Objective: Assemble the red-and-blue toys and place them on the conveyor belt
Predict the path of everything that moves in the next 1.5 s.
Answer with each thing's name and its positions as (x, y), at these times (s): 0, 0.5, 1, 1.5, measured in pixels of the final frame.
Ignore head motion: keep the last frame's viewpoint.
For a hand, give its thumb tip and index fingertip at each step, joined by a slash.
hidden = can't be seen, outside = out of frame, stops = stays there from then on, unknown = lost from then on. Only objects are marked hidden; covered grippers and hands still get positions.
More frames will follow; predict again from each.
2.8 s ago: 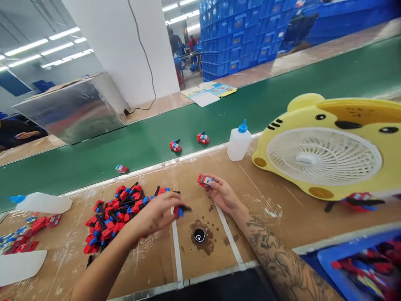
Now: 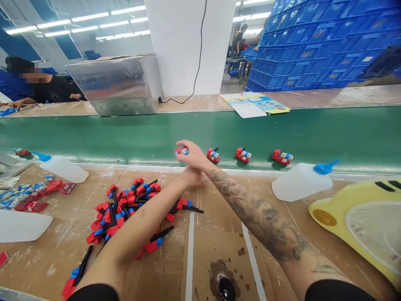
red toy car body: (182, 150) (241, 227) (253, 231) (246, 228)
red-and-blue toy part with black rod: (186, 205) (186, 205) (197, 242) outside
left hand: (206, 183)/(207, 174) (179, 208)/(184, 206) (201, 249)/(204, 235) (210, 300)/outside
right hand: (181, 159)/(178, 150) (244, 214)/(229, 200) (253, 230)/(238, 213) (247, 232)/(237, 213)

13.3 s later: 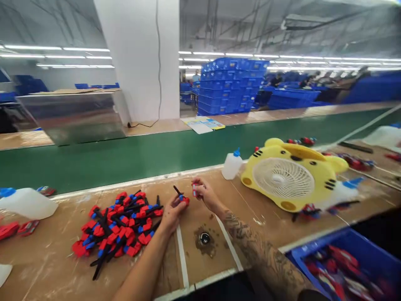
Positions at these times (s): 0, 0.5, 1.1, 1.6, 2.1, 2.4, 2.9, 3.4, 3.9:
red toy car body: (197, 191) (206, 197) (202, 196) (200, 212) (194, 209) (181, 186) (177, 171) (194, 161) (194, 161)
red-and-blue toy part with black rod: (182, 198) (189, 239) (188, 239) (178, 214) (181, 203) (174, 178) (179, 162) (191, 158) (191, 158)
red toy car body: (46, 191) (46, 191) (46, 191) (46, 191) (46, 191) (46, 191) (46, 191) (46, 191) (93, 187)
left hand: (186, 202)/(184, 194) (193, 243)/(214, 248) (198, 241)/(217, 245) (201, 223)/(194, 205) (208, 215)/(195, 199) (195, 182)/(182, 169) (185, 162)/(182, 159) (145, 187)/(145, 174) (81, 253)/(86, 238)
right hand: (193, 187)/(193, 182) (223, 193)/(218, 190) (224, 198)/(219, 192) (221, 224)/(214, 202) (204, 218)/(204, 200) (191, 194)/(197, 176) (200, 186)/(203, 178) unknown

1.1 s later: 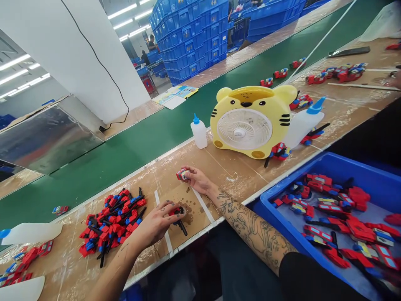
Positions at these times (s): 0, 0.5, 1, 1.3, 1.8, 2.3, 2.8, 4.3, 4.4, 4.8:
red toy car body: (183, 174) (181, 189) (174, 189) (160, 173) (162, 157) (173, 142) stops
red-and-blue toy part with black rod: (177, 214) (163, 198) (164, 187) (152, 168) (161, 148) (171, 139) stops
red toy car body: (60, 210) (60, 210) (60, 210) (60, 210) (60, 210) (60, 210) (85, 203) (183, 173) stops
red-and-blue toy part with black rod: hidden hidden hidden hidden hidden hidden (88, 253) (256, 196) (261, 194) hidden
left hand: (168, 219)/(185, 216) (161, 206)/(156, 191) (164, 198)/(156, 186) (153, 170)/(141, 162) (158, 148)/(155, 147) (119, 189)/(117, 177) (88, 256)/(89, 245) (253, 200)/(263, 200) (260, 198)/(269, 198) (232, 233)/(234, 217)
right hand: (185, 174)/(183, 168) (179, 201)/(175, 182) (164, 200)/(158, 185) (153, 183)/(149, 165) (172, 168)/(175, 159) unknown

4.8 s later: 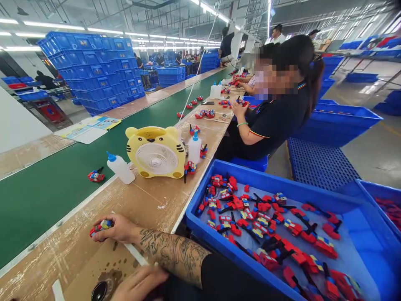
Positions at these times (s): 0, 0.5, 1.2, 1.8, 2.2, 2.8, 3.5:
red toy car body: (101, 227) (76, 245) (62, 265) (44, 285) (68, 263) (75, 261) (42, 288)
red-and-blue toy part with black rod: hidden hidden hidden outside outside outside (61, 287)
right hand: (90, 246)/(94, 227) (91, 232)/(94, 228) (94, 236)/(93, 232) (86, 270)/(80, 242) (86, 271)/(84, 250) (87, 271)/(80, 249) (82, 269)/(87, 245)

